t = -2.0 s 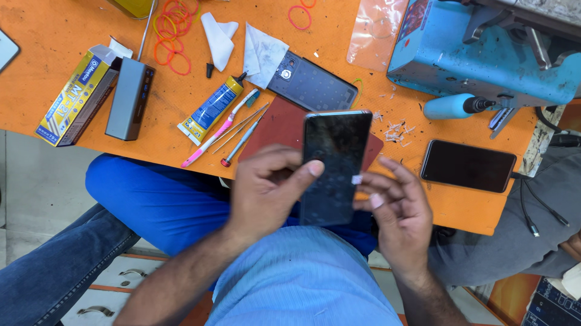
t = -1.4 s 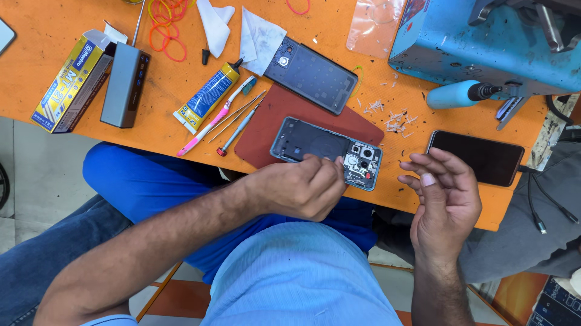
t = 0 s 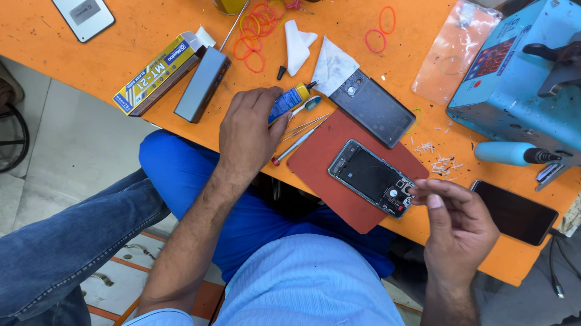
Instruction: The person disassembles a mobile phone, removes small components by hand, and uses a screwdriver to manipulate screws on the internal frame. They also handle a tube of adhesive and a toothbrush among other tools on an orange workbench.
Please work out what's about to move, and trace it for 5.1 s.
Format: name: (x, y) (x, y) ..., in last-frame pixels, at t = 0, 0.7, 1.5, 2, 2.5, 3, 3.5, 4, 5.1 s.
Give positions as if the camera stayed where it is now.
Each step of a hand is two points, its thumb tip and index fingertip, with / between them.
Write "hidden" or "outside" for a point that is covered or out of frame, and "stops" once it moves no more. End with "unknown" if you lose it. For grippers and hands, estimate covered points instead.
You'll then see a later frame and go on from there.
yellow and blue MT-21 glue tube: (280, 106) (268, 93) (341, 213) (290, 167) (289, 153) (295, 152) (297, 152) (296, 156) (289, 169)
left hand: (287, 117)/(278, 91) (276, 98)/(264, 74) (345, 215)/(350, 199) (293, 163)/(301, 151) (306, 149)/(296, 135) (313, 147)/(303, 136) (315, 146)/(305, 137) (313, 148)/(305, 143) (306, 163)/(297, 156)
right hand: (434, 195)/(432, 188) (443, 182)/(444, 176) (372, 234)/(381, 209) (381, 150)/(385, 136) (387, 148)/(388, 139) (397, 151)/(404, 146) (439, 182)/(441, 178) (434, 207)/(437, 200) (433, 205)/(435, 202)

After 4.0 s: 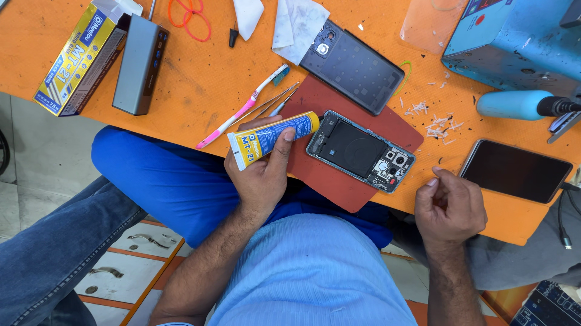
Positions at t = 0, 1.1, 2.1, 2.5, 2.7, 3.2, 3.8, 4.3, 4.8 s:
yellow and blue MT-21 glue tube: (273, 139) (268, 155) (260, 171) (258, 174) (259, 175) (266, 177) (277, 181) (291, 184) (304, 189)
left hand: (289, 131)/(280, 126) (284, 149)/(273, 142) (274, 164)/(264, 157) (273, 167)/(262, 160) (274, 167)/(263, 160) (280, 171)/(271, 164) (293, 175)/(282, 167) (305, 180)/(295, 171) (319, 185)/(308, 173)

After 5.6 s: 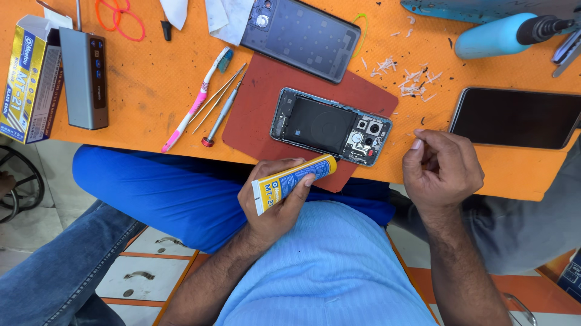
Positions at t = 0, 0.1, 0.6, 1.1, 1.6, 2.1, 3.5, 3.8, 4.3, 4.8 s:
yellow and blue MT-21 glue tube: (295, 180) (298, 181) (311, 183) (321, 182) (327, 181) (331, 177) (343, 160) (345, 157) (349, 148) (341, 146)
left hand: (309, 177)/(296, 163) (312, 178)/(299, 163) (325, 182)/(310, 164) (337, 183)/(324, 164) (343, 182)/(330, 163) (346, 177)/(333, 157) (358, 160)/(345, 139) (361, 156)/(348, 136) (366, 148)/(353, 127) (358, 143)/(346, 125)

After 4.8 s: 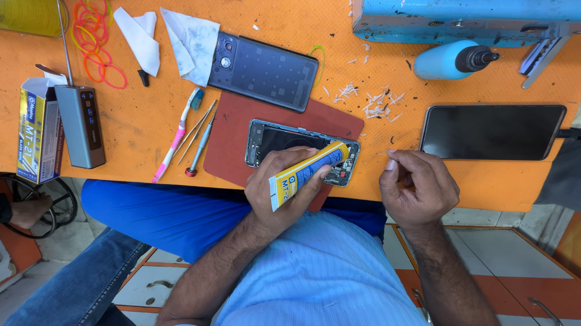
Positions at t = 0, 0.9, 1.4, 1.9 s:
yellow and blue MT-21 glue tube: (308, 173) (284, 170) (277, 168) (271, 168)
left hand: (326, 168)/(310, 153) (300, 162)/(284, 150) (292, 160)/(275, 149) (286, 159)/(268, 150)

